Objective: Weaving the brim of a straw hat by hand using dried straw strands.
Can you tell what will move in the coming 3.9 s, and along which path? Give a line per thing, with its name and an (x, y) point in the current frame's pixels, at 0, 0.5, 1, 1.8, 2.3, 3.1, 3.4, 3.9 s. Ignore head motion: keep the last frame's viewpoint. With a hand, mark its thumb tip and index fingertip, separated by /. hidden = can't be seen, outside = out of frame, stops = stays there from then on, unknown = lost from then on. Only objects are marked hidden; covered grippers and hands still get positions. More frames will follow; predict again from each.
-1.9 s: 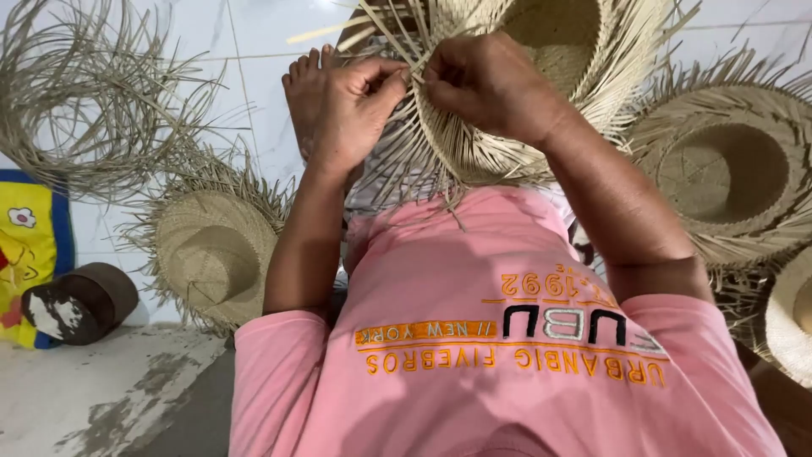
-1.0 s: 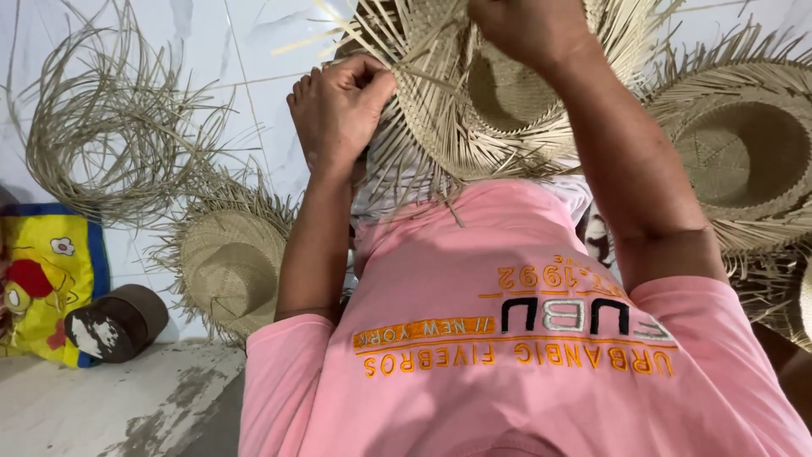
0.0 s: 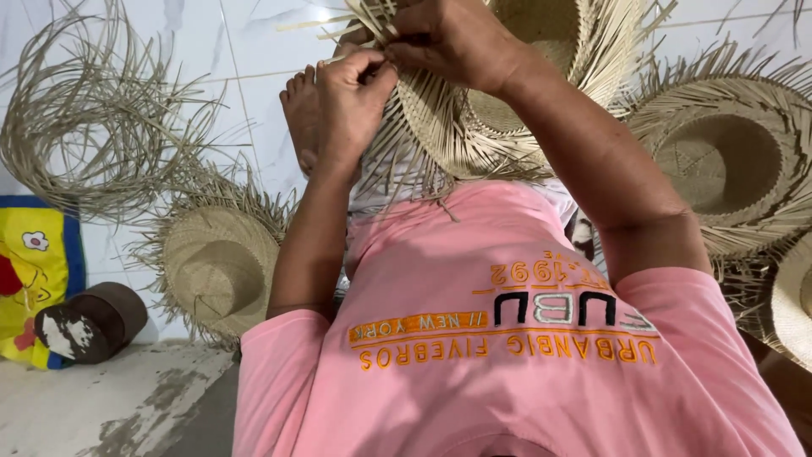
partly woven straw hat: (523, 66) (524, 60) (519, 66) (520, 63) (520, 69) (521, 66) (524, 64) (526, 47)
left hand: (392, 72)/(395, 67) (395, 70)/(400, 72) (397, 75)/(402, 69) (400, 65)/(400, 81) (403, 59)/(398, 59) (404, 57)/(397, 47) (410, 59)/(412, 62) (410, 48)/(408, 65)
right hand: (395, 57)/(404, 55) (417, 60)/(406, 54) (367, 22)/(373, 21) (406, 52)/(405, 47) unknown

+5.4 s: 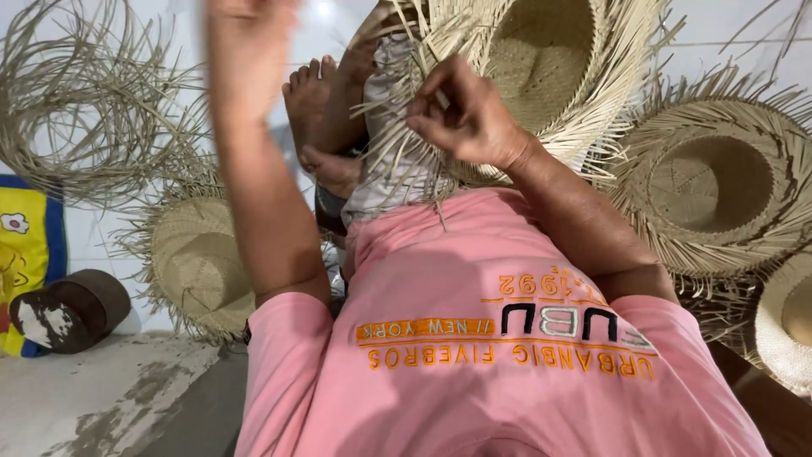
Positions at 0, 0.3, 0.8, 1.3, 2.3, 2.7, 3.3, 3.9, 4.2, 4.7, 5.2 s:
left hand: outside (419, 43)/(417, 44) (414, 45)/(408, 41) (412, 49)/(402, 55) (238, 104)/(230, 102) (417, 53)/(408, 39) (416, 50)/(404, 60) (286, 73)/(280, 79) (430, 47)/(418, 40) (417, 51)/(407, 58) (256, 100)/(249, 108)
right hand: (414, 118)/(433, 90) (419, 99)/(439, 82) (426, 93)/(432, 93) (418, 96)/(430, 88) (424, 89)/(435, 87) stops

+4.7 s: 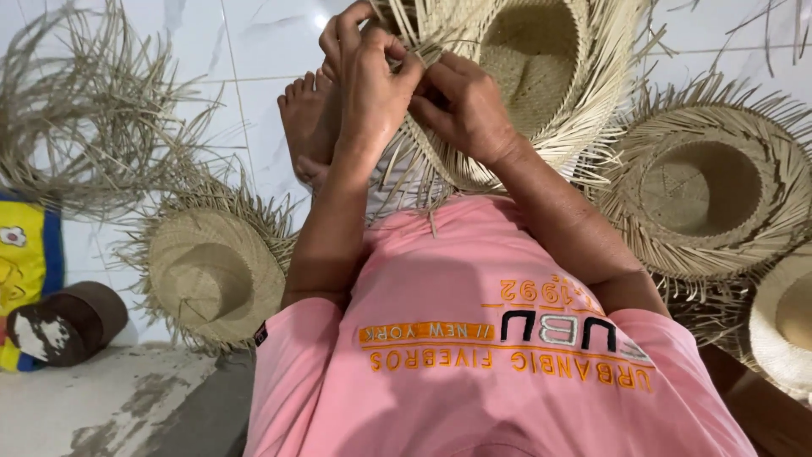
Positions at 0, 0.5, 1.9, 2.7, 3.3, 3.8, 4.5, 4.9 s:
left hand: (407, 61)/(397, 68) (249, 109)/(242, 118) (292, 87)/(282, 92) (357, 90)/(338, 84) (381, 65)/(371, 62) (405, 69)/(404, 60) (399, 70)/(409, 71) (402, 72)/(411, 69)
right hand: (415, 103)/(426, 96) (414, 101)/(427, 97) (415, 105)/(427, 100) (414, 103)/(428, 99) (412, 106)/(425, 100) (421, 97)/(429, 97) (432, 83)/(433, 82) (432, 64)/(439, 61)

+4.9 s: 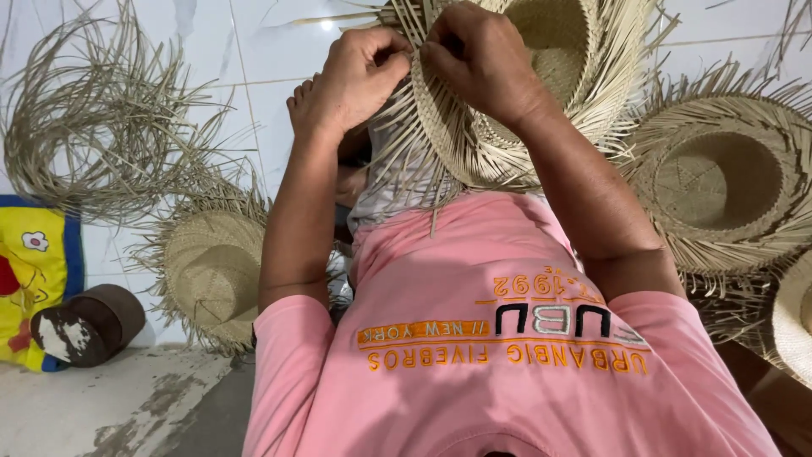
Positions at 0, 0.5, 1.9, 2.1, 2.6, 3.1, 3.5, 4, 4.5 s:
left hand: (405, 62)/(414, 59) (406, 66)/(409, 70) (409, 58)/(415, 45) (412, 57)/(413, 49) (409, 56)/(415, 61) (412, 52)/(412, 48) (412, 50)/(415, 38) (423, 43)/(419, 52) outside/(326, 2)

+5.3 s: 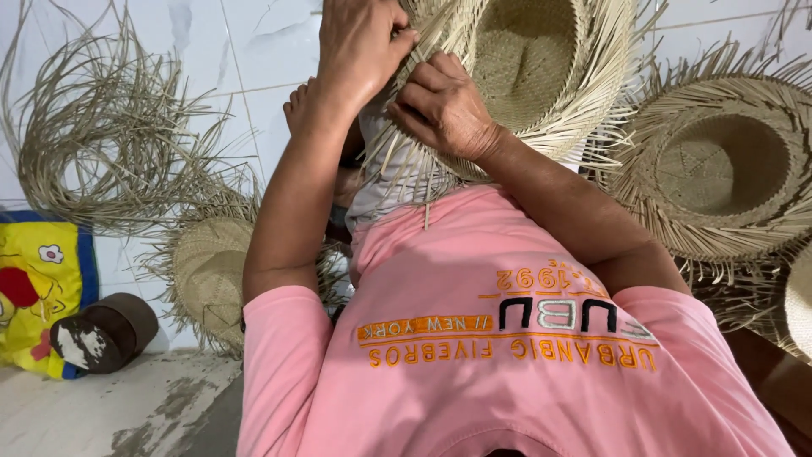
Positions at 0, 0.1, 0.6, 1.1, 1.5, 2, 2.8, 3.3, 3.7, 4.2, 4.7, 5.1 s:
left hand: (413, 34)/(399, 33) (409, 30)/(400, 33) (406, 17)/outside (352, 9)/(345, 12) (304, 71)/(274, 17) (402, 26)/(401, 31) (364, 56)/(351, 64) (315, 71)/(311, 65) (405, 32)/(392, 36) (375, 64)/(366, 74) (331, 66)/(320, 54) (400, 48)/(393, 50)

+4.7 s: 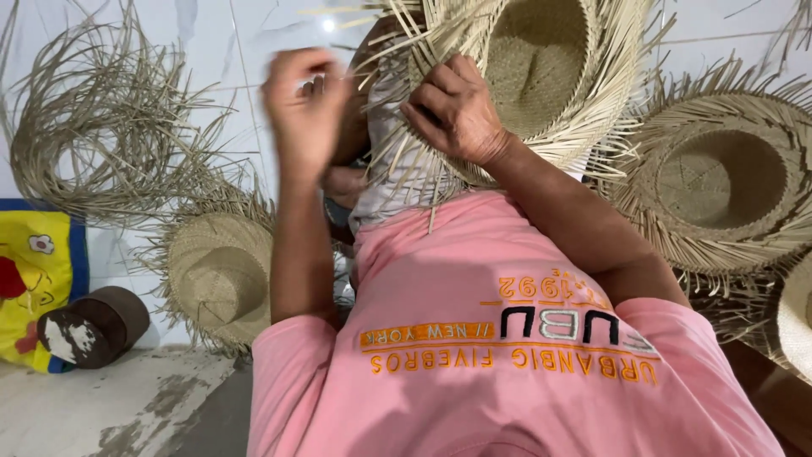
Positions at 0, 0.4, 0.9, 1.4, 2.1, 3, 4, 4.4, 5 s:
left hand: (343, 69)/(333, 57) (411, 53)/(405, 55) (350, 92)/(345, 96) (374, 51)/(372, 41) (414, 44)/(412, 46) (410, 51)/(414, 48) (409, 54)/(414, 53) (409, 52)/(414, 50) (417, 43)/(421, 43)
right hand: (403, 106)/(415, 105) (404, 108)/(412, 102) (401, 107)/(411, 105) (402, 106)/(413, 102) (429, 70)/(428, 78) (438, 51)/(444, 47) (480, 12)/(485, 16) (420, 39)/(421, 36) (433, 47)/(428, 43)

